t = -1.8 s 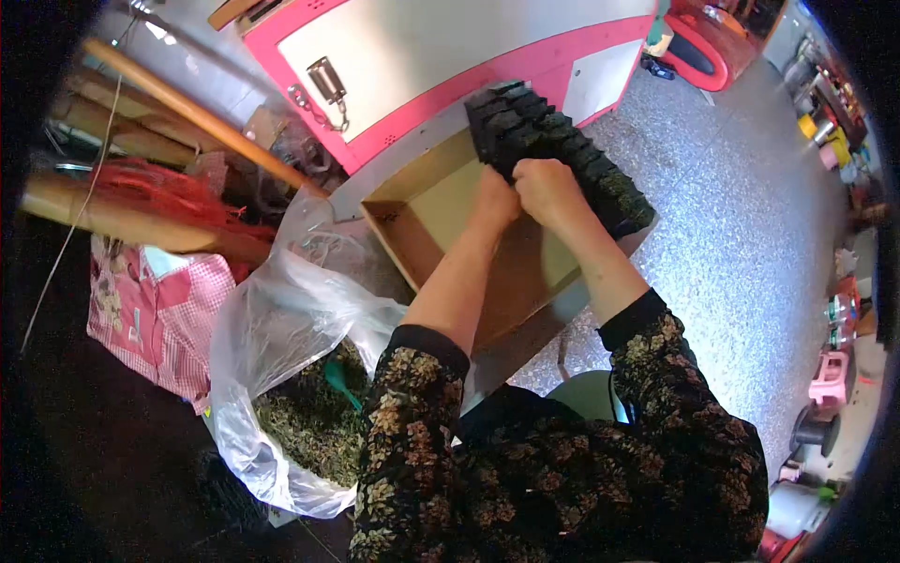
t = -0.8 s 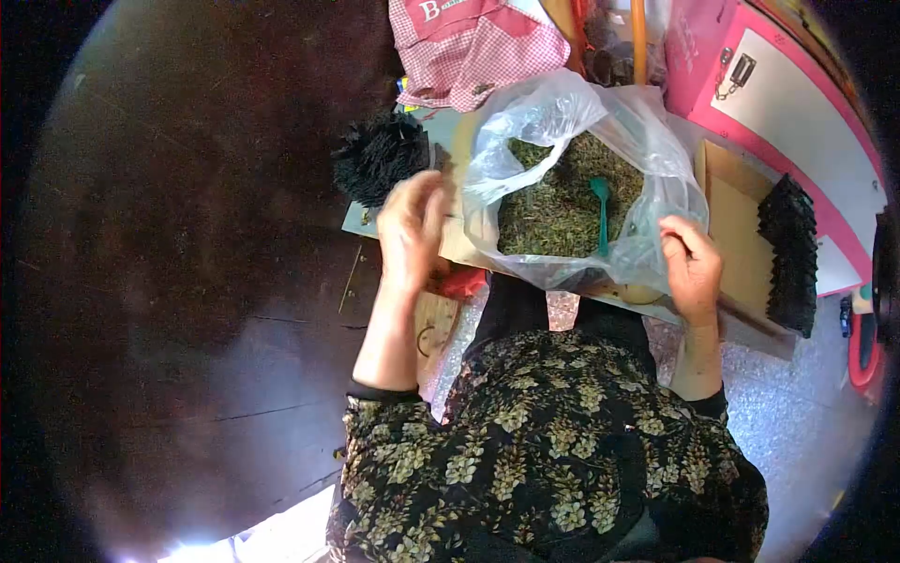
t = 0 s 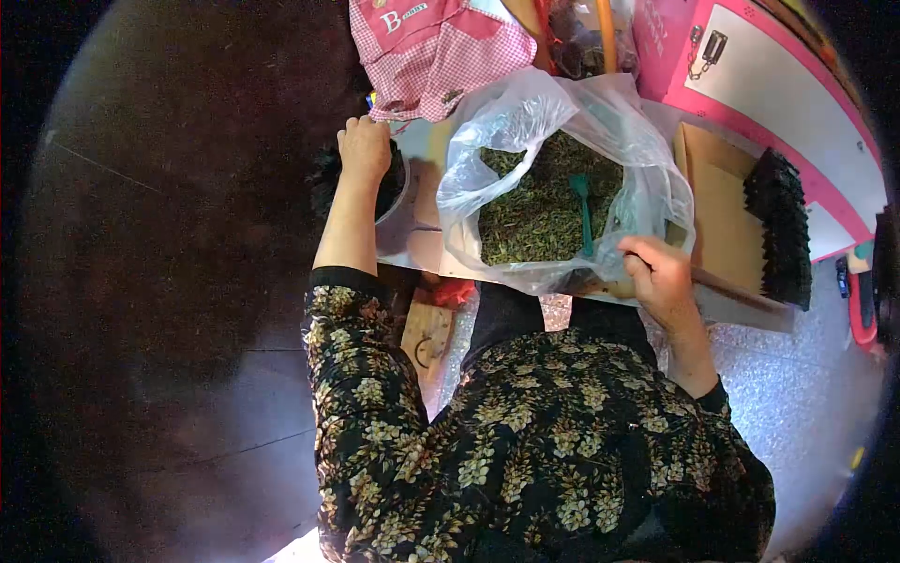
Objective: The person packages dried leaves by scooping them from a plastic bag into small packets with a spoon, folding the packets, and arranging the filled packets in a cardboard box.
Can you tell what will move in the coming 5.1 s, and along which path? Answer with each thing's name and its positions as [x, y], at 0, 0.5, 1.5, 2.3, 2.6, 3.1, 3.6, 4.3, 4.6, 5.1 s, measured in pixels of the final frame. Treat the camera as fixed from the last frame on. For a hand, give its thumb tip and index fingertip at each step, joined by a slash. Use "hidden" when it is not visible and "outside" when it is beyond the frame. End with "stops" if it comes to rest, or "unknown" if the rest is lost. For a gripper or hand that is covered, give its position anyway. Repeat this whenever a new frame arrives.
green plastic spoon: [585, 211] [585, 211] [585, 211] [585, 211] [585, 211] [585, 211] [585, 211] [591, 202] [605, 192] [606, 194]
small black packet with orange print: hidden [376, 132] [633, 226] [605, 227] [601, 223] [599, 237] [581, 233] [520, 215] [519, 211] [529, 211]
left hand: [382, 134]/[380, 134] [356, 119]/[357, 113] [659, 311]/[681, 275] [597, 262]/[584, 196] [580, 256]/[574, 191] [577, 263]/[585, 208] [583, 262]/[574, 209] [546, 241]/[516, 195] [547, 238]/[515, 191] [546, 238]/[521, 201]
right hand: [634, 258]/[628, 247] [627, 259]/[619, 245] [616, 257]/[609, 250] [620, 243]/[633, 192] [629, 236]/[630, 208] [613, 277]/[607, 258] [601, 273]/[597, 252] [600, 224]/[593, 219] [602, 206]/[603, 194] [600, 192]/[598, 198]

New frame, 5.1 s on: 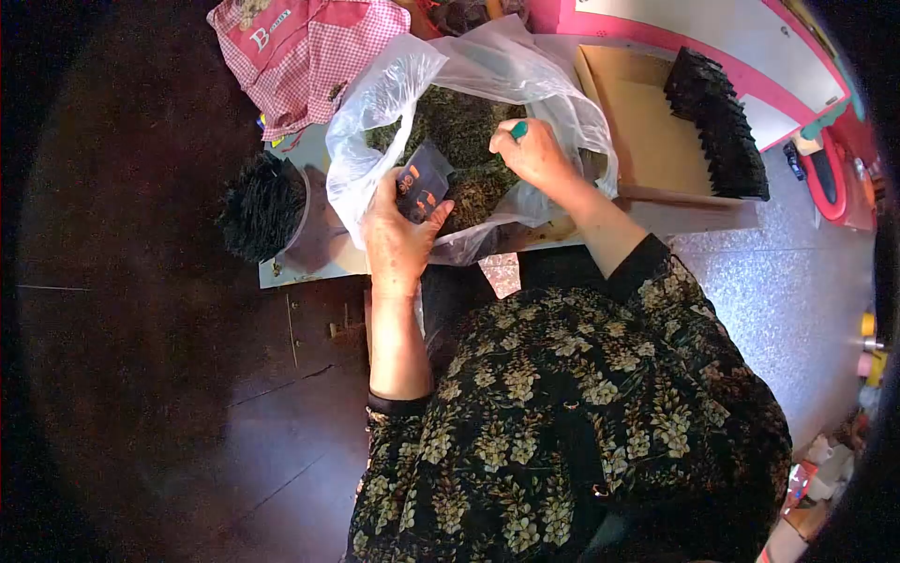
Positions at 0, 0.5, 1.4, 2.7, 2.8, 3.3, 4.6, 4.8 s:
green plastic spoon: [506, 138] [513, 129] [489, 134] [516, 110] [511, 112] [483, 140] [508, 113] [485, 129]
small black packet with orange print: [422, 183] [428, 175] [439, 166] stops
right hand: [498, 138]/[500, 145] [517, 113]/[509, 124] [473, 139]/[469, 148] [525, 94]/[511, 105] [520, 96]/[507, 108] [474, 140]/[468, 150] [517, 95]/[503, 109] [486, 120]/[475, 136]

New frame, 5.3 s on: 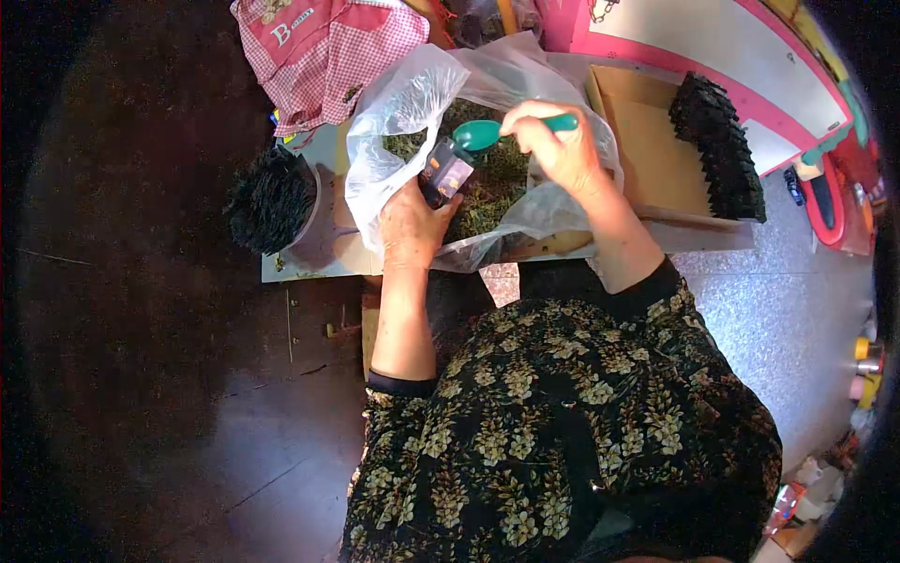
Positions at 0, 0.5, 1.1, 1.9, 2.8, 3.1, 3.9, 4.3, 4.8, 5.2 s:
green plastic spoon: [509, 129] [514, 144] [495, 145] [511, 169] stops
small black packet with orange print: [446, 173] [447, 173] [448, 173] [447, 163] [539, 172] [649, 166] [706, 129] stops
left hand: [458, 197]/[421, 169] [458, 198]/[421, 172] [458, 197]/[420, 163] [478, 184]/[434, 155] [557, 211]/[543, 157] [601, 219]/[588, 149] [604, 227]/[606, 172] [601, 227]/[605, 171] [596, 227]/[601, 175] [597, 228]/[601, 179]
right hand: [518, 122]/[505, 129] [518, 130]/[508, 140] [503, 133]/[492, 146] [529, 155]/[503, 129] [574, 185]/[568, 170] [672, 174]/[673, 167] [716, 129]/[718, 132] [716, 132]/[719, 128] [719, 132]/[723, 133] [717, 125]/[720, 124]

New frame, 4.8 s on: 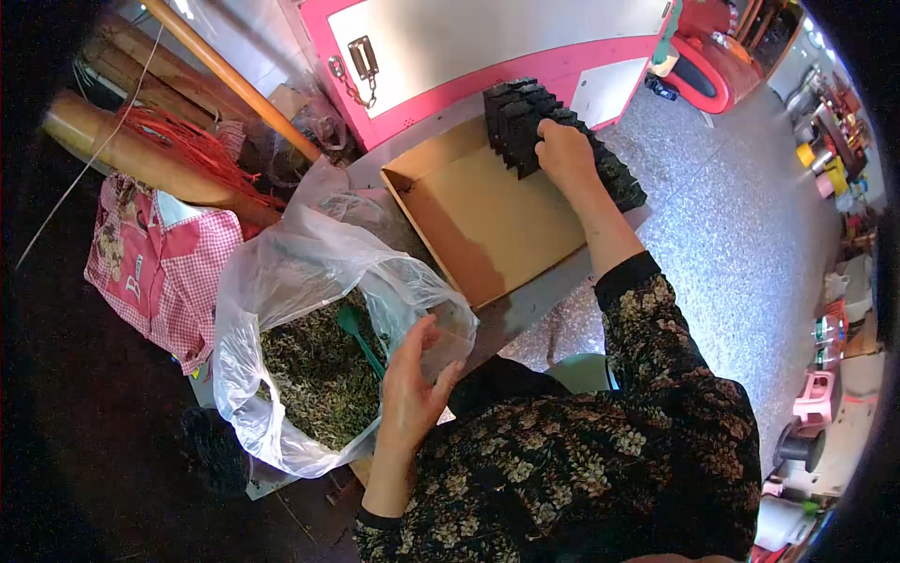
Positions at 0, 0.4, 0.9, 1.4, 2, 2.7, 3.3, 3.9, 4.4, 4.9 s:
left hand: [453, 366]/[428, 319] [454, 368]/[431, 322] [453, 367]/[431, 326] [454, 368]/[433, 328] [459, 380]/[429, 347] [243, 474]/[239, 473] [208, 409]/[197, 407] [211, 412]/[207, 408] [211, 410]/[209, 405] [209, 414]/[205, 412]
right hand: [545, 142]/[550, 139] [540, 135]/[542, 131] [542, 138]/[547, 137] [544, 139]/[543, 132] [547, 132]/[545, 110] [409, 405]/[394, 397] [410, 427]/[399, 425] [414, 430]/[399, 425] [416, 424]/[402, 419] [418, 426]/[406, 421]

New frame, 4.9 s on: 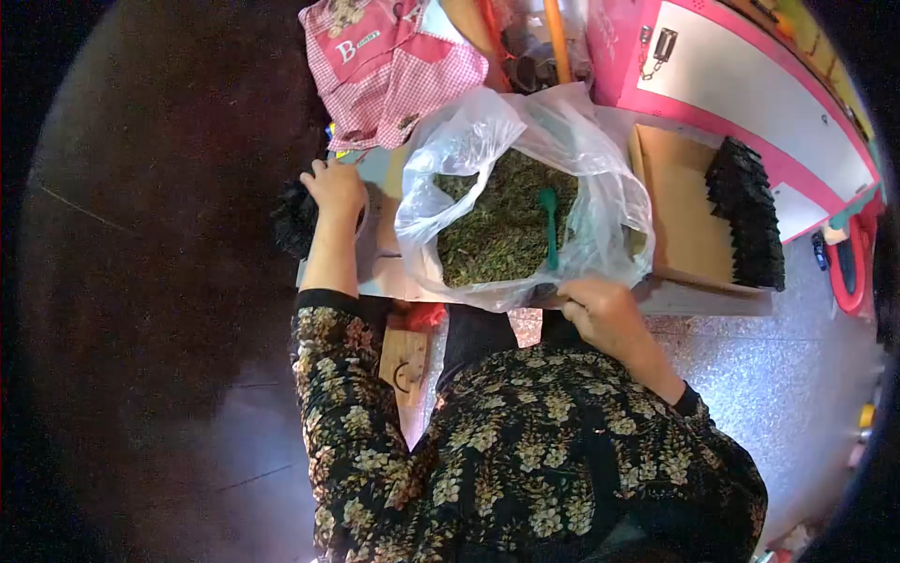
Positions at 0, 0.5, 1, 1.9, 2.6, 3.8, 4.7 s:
small black packet with orange print: hidden [390, 150] [519, 299] [556, 303] [568, 311] [566, 272] [545, 257]
left hand: [348, 179]/[343, 176] [360, 168]/[344, 164] [507, 290]/[479, 288] [561, 321]/[556, 293] [579, 341]/[581, 289] [560, 301]/[558, 244] [548, 284]/[557, 228]
right hand: [571, 305]/[568, 293] [552, 309]/[555, 303] [587, 281]/[584, 268] [579, 308]/[572, 290] [590, 311]/[593, 302] [588, 309]/[575, 288] [555, 295]/[563, 284]

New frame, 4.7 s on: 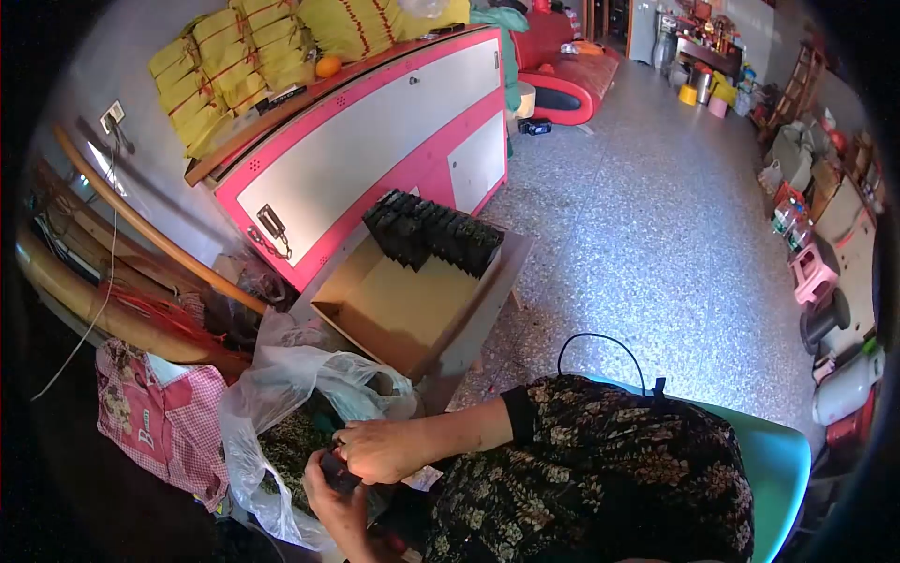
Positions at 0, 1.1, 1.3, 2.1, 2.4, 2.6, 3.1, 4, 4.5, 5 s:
green plastic spoon: [323, 422] [323, 422] [323, 422] [312, 426] [313, 413] [321, 421] [315, 415] [306, 417] [307, 434] [327, 417]
small black packet with orange print: [339, 472] [316, 486] [308, 492] [302, 494] [303, 493] [303, 491] [305, 485] [305, 475] [311, 452] [322, 463]
left hand: [363, 478]/[321, 454] [336, 487]/[296, 477] [330, 494]/[292, 487] [327, 496]/[286, 490] [326, 494]/[285, 490] [327, 494]/[286, 491] [326, 494]/[291, 492] [329, 488]/[296, 488] [334, 470]/[297, 466] outside/[461, 551]
right hand: [371, 479]/[368, 467] [342, 442]/[329, 439] [353, 438]/[337, 442] [323, 432]/[313, 427] [314, 417]/[311, 411] [315, 426]/[312, 422] [309, 406]/[311, 412] [302, 401]/[302, 410] [300, 425]/[302, 433] [323, 406]/[324, 414]

